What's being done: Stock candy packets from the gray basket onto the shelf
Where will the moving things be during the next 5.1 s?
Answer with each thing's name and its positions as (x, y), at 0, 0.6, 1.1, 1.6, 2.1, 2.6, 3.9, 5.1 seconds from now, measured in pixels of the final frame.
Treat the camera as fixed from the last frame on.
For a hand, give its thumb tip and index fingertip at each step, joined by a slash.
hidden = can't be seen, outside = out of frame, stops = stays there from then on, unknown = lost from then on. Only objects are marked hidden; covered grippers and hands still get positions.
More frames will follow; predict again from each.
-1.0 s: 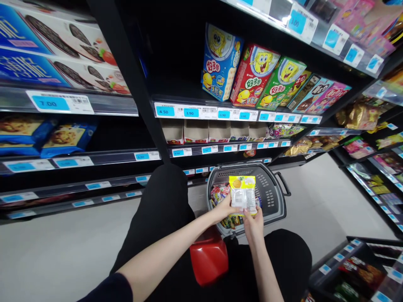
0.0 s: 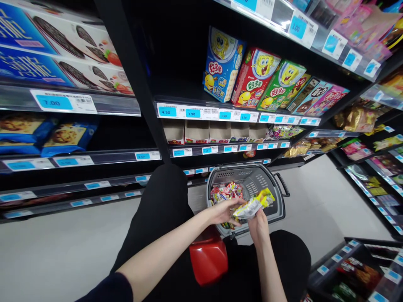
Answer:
yellow candy packet: (253, 206) (243, 210) (246, 207) (246, 208) (246, 206) stops
left hand: (239, 202)/(245, 207) (240, 206)/(237, 200) (233, 190)/(240, 195) (240, 210)/(241, 191) (241, 206)/(242, 198) (239, 201)/(239, 199) (236, 198)/(234, 194) (232, 195)/(229, 202)
right hand: (258, 208)/(251, 202) (256, 211)/(254, 204) (257, 211)/(256, 205) (257, 214)/(257, 205) (257, 214)/(258, 206) (253, 212)/(256, 201) (258, 208)/(261, 208) (256, 209)/(260, 221)

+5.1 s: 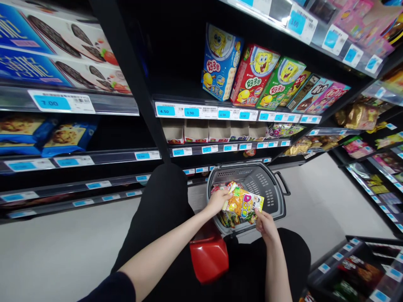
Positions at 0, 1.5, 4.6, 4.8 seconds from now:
yellow candy packet: (243, 205) (242, 214) (246, 202) hidden
yellow candy packet: hidden hidden (254, 156) (243, 184)
left hand: (232, 194)/(229, 202) (237, 200)/(239, 202) (241, 161)/(249, 151) (240, 211)/(249, 198)
right hand: (256, 208)/(260, 220) (252, 214)/(251, 214) (256, 204)/(261, 196) (251, 188)/(251, 179)

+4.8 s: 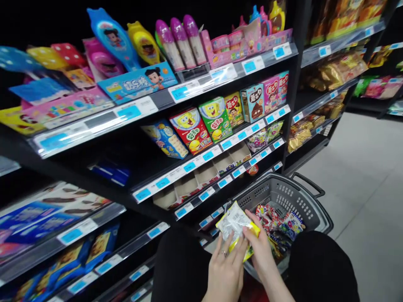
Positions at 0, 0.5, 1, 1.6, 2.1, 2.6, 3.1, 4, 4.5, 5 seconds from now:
yellow candy packet: (236, 225) (240, 264) outside (237, 243) (239, 248) (239, 255) (246, 243) (235, 245) (243, 253) (246, 255)
left hand: (243, 261)/(248, 240) (228, 262)/(227, 230) (236, 284)/(241, 255) (229, 256)/(227, 229) (232, 252)/(233, 248) (227, 253)/(227, 247) (229, 253)/(233, 248) (233, 253)/(237, 235) (232, 263)/(227, 225) (234, 251)/(237, 248)
right hand: (243, 227)/(248, 210) (245, 249)/(243, 236) (249, 256)/(246, 247) (254, 250)/(257, 228) (257, 250)/(257, 245) (257, 249)/(260, 247) (262, 246)/(265, 247) (240, 262)/(236, 252) (257, 259)/(258, 235) (260, 253)/(263, 253)

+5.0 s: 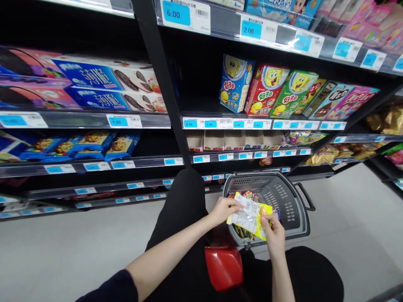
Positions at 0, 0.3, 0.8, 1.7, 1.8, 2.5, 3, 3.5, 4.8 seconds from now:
left hand: (241, 207)/(242, 207) (242, 210)/(243, 205) (240, 208)/(237, 207) (239, 203)/(234, 210) (239, 203)/(234, 210) (239, 205)/(238, 197) (240, 203)/(238, 204) (242, 218)/(244, 205) (278, 133)/(278, 129)
right hand: (263, 218)/(263, 220) (266, 218)/(266, 221) (261, 218)/(262, 221) (265, 218)/(264, 221) (266, 218)/(264, 219) (263, 220)/(267, 209) (269, 222)/(267, 215) (263, 222)/(260, 214) unknown

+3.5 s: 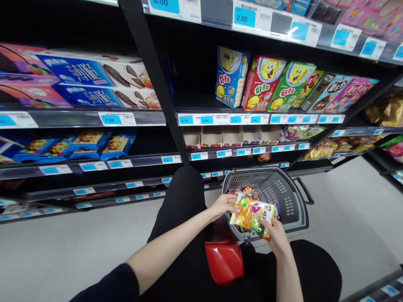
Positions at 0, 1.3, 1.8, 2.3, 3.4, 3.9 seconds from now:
yellow candy packet: (253, 215) hidden (248, 203) (252, 204) hidden hidden
yellow candy packet: hidden hidden hidden (270, 148) (247, 206) (248, 210)
left hand: (241, 214)/(243, 202) (276, 128)/(276, 125) unknown

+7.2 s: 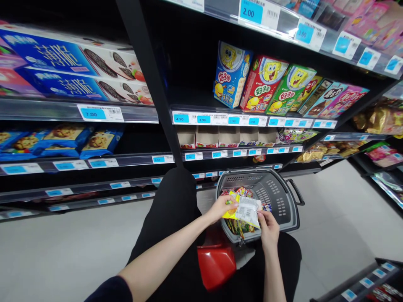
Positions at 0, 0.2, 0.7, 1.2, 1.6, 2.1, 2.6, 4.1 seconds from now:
left hand: (239, 206)/(236, 206) (235, 203)/(233, 205) (233, 201)/(231, 203) (237, 207)/(236, 204) (234, 206)/(233, 204) (235, 202)/(233, 187) (235, 207)/(235, 199) (239, 210)/(241, 199)
right hand: (259, 214)/(258, 214) (258, 212)/(257, 215) (255, 209)/(254, 216) (250, 215)/(250, 213) (248, 210)/(249, 213) (248, 214)/(250, 205) (247, 216)/(250, 206) (255, 214)/(255, 212)

